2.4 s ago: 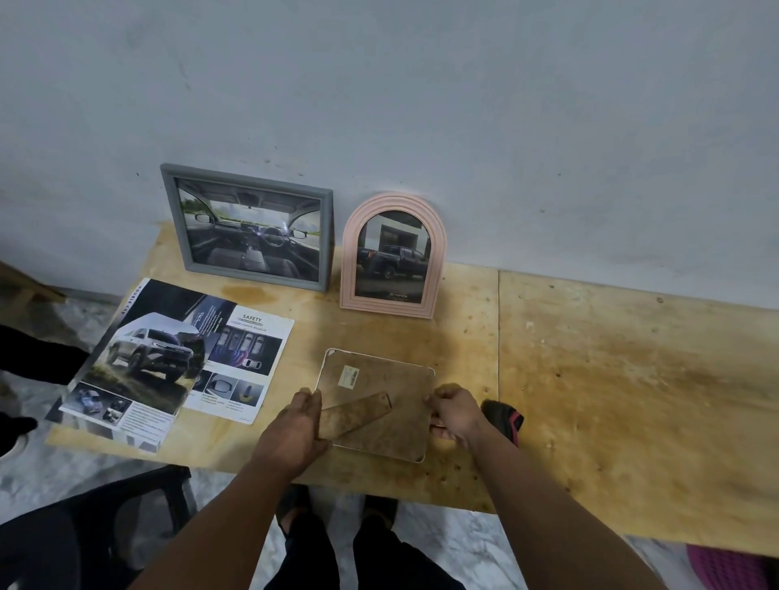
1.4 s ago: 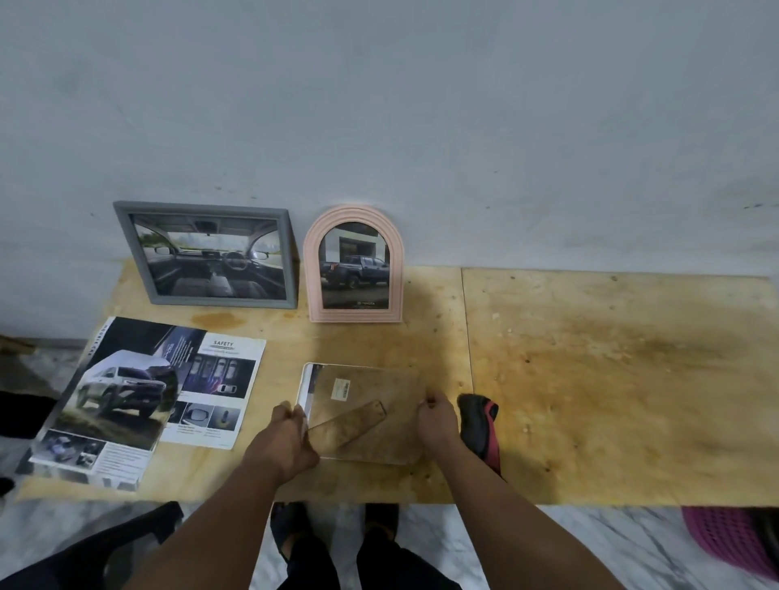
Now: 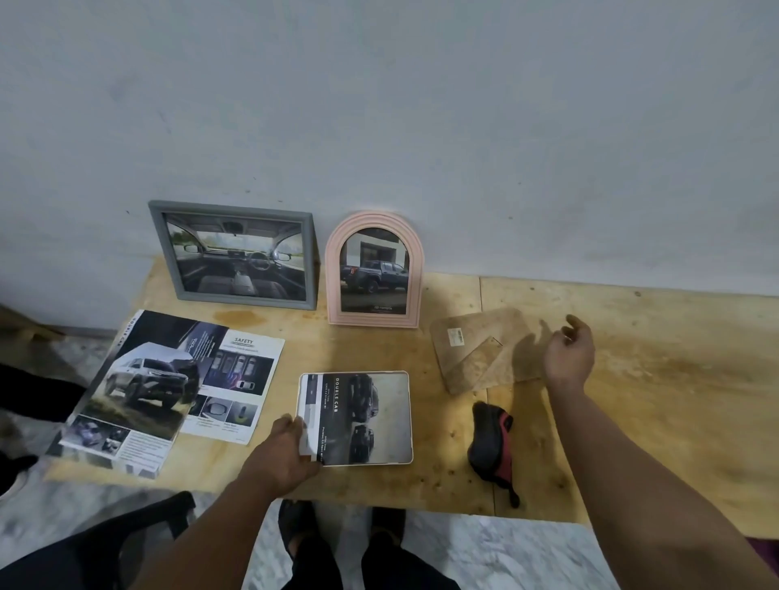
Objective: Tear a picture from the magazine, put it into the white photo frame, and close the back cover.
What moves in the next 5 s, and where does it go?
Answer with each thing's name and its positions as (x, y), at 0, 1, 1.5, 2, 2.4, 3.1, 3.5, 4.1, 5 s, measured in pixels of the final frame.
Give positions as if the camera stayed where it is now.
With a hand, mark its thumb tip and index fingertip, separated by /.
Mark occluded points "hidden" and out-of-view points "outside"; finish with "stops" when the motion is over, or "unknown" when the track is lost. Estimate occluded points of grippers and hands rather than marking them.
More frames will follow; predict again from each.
magazine cutout of two dark trucks: (354, 418) (334, 409) (315, 410) (291, 414) (173, 386) (71, 418) (101, 408) (82, 411) (130, 411)
magazine cutout with safety page and yellow truck: (232, 386) (232, 386) (232, 386) (232, 386) (232, 386) (232, 386) (228, 391) (244, 382) (349, 422)
left hand: (322, 462)/(298, 415) (318, 456)/(301, 419) (314, 458)/(300, 419) (314, 442)/(297, 398) (226, 390)/(234, 384) (74, 450)/(70, 466) (130, 457)/(127, 420) (159, 401)/(161, 410) (305, 413)/(311, 401)
right hand: (560, 333)/(564, 322) (377, 424)/(403, 375) (377, 421)/(404, 371) (400, 407)/(403, 372) (315, 350)/(317, 327) (176, 387)/(180, 370) (221, 385)/(243, 330) (245, 378)/(270, 366) (391, 424)/(393, 413)

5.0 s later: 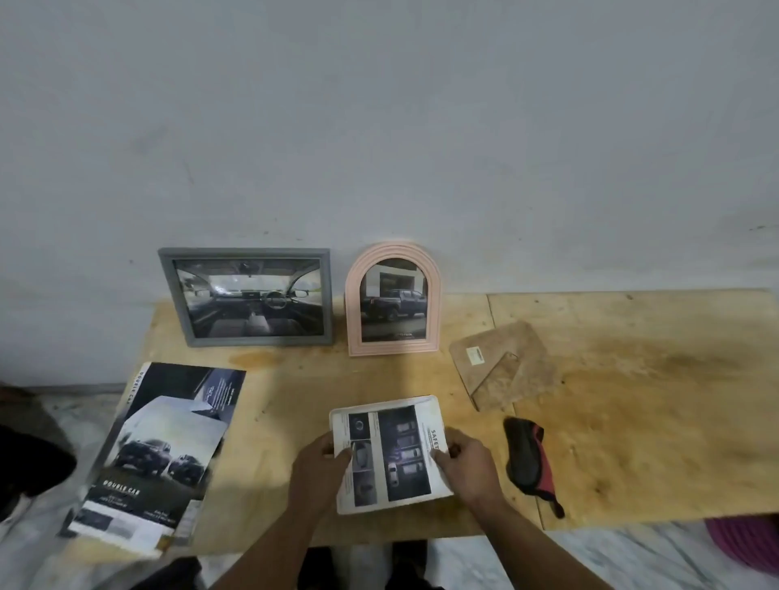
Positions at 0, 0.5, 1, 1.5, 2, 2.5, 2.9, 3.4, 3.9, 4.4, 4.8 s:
brown frame back cover: (504, 366) (504, 366) (504, 366) (504, 366) (503, 365) (504, 375) (407, 442) (391, 450) stops
left hand: (347, 453)/(352, 440) (354, 474)/(337, 448) (366, 482)/(340, 454) (364, 475)/(335, 440) (366, 485)/(337, 439) (357, 484)/(341, 459) (344, 489)/(342, 463) (346, 486)/(334, 463) (351, 470)/(334, 432) (386, 472)/(361, 422) (369, 490)/(364, 424)
right hand: (433, 452)/(432, 440) (434, 449)/(446, 415) (441, 439)/(448, 417) (499, 372)/(515, 358) (496, 372)/(545, 340) (555, 371)/(554, 354) (462, 427)/(458, 401) (437, 436)/(439, 417) (435, 440)/(439, 402) (425, 452)/(418, 411) (452, 471)/(420, 413)

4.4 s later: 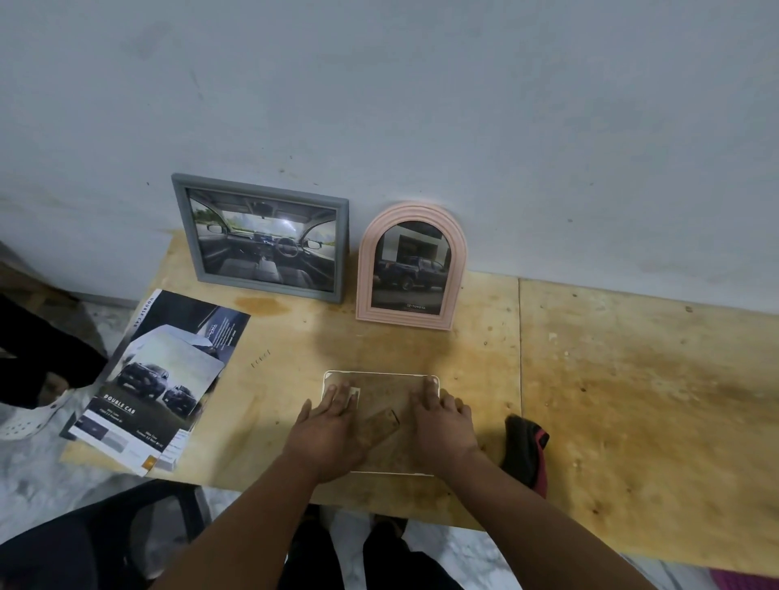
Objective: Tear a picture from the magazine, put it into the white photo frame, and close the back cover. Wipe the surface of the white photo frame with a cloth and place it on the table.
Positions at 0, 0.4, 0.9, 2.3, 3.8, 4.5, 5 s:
white photo frame: (380, 422) (380, 422) (380, 422) (380, 422) (400, 377) (405, 422) (405, 424)
magazine cutout with safety page and yellow truck: hidden hidden hidden hidden (401, 379) (406, 423) (405, 425)
black and red cloth: (526, 454) (526, 454) (526, 454) (526, 454) (526, 462) (541, 467) (467, 484)
left hand: (369, 444)/(354, 389) (349, 458)/(356, 391) (335, 455)/(354, 397) (326, 517)/(330, 454) (356, 401)/(367, 405) (379, 455)/(377, 457) (379, 483)/(348, 451)
right hand: (413, 433)/(415, 388) (438, 458)/(417, 392) (441, 459)/(417, 389) (429, 472)/(419, 436) (507, 449)/(546, 439) (543, 453)/(520, 456) (471, 481)/(463, 482)

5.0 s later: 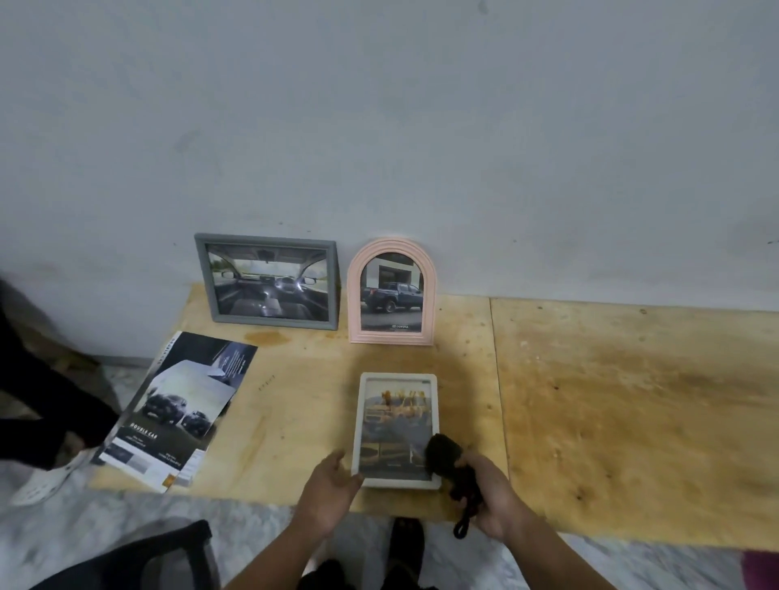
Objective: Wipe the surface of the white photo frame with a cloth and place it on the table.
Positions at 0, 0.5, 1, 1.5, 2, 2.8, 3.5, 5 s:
black and red cloth: (453, 472) (412, 465) (378, 396) (373, 433) (379, 420) (374, 420) (369, 447) (394, 419)
left hand: (373, 476)/(346, 456) (371, 463)/(349, 411) (374, 482)/(354, 418) stops
right hand: (454, 466)/(449, 471) (410, 453)/(413, 468) (385, 397)/(380, 378) (386, 437)/(371, 424) (393, 443)/(386, 421) (386, 440)/(386, 412) (382, 456)/(375, 435) (409, 413)/(399, 402)

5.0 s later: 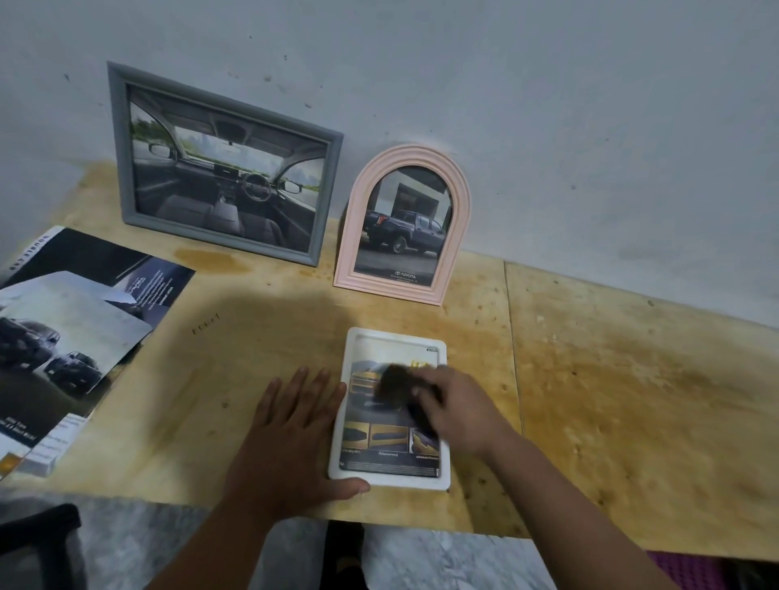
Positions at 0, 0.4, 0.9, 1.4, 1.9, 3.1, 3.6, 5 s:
black and red cloth: (404, 392) (405, 431) (387, 423) (418, 395) (424, 372) (419, 392) (387, 464) (415, 367)
right hand: (420, 386)/(403, 370) (424, 443)/(407, 418) (406, 431)/(386, 408) (430, 403)/(423, 384) (435, 373)/(433, 360) (431, 389)/(417, 368) (401, 477)/(386, 454) (427, 354)/(426, 356)

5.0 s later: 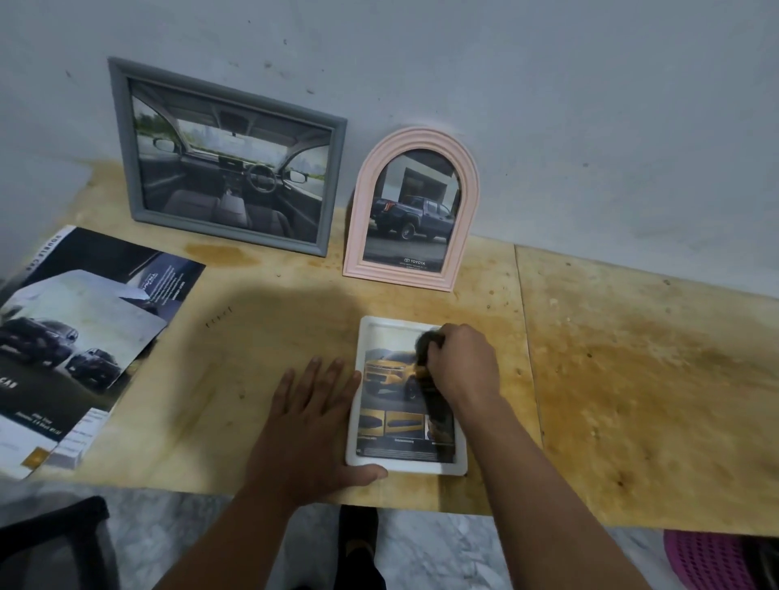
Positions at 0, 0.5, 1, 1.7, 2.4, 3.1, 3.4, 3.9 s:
white photo frame: (408, 395) (408, 395) (408, 395) (408, 395) (408, 395) (408, 395) (408, 398) (496, 331)
magazine cutout with safety page and yellow truck: (408, 395) (408, 395) (408, 395) (408, 395) (408, 395) (408, 395) (407, 398) (495, 331)
black and red cloth: (428, 353) (403, 336) (385, 442) (421, 354) (434, 417) (551, 418) (589, 435) (589, 435)
left hand: (384, 473)/(354, 380) (383, 471)/(353, 379) (383, 471)/(351, 380) (383, 471)/(353, 378) (382, 473)/(353, 379) (383, 473)/(354, 380) (386, 391)/(352, 372) (505, 321)/(449, 320)
right hand: (440, 341)/(438, 342) (415, 331)/(406, 325) (384, 431)/(368, 429) (435, 348)/(420, 336) (442, 426)/(435, 405) (523, 441)/(550, 399) (479, 395)/(486, 371) (560, 328)/(563, 311)

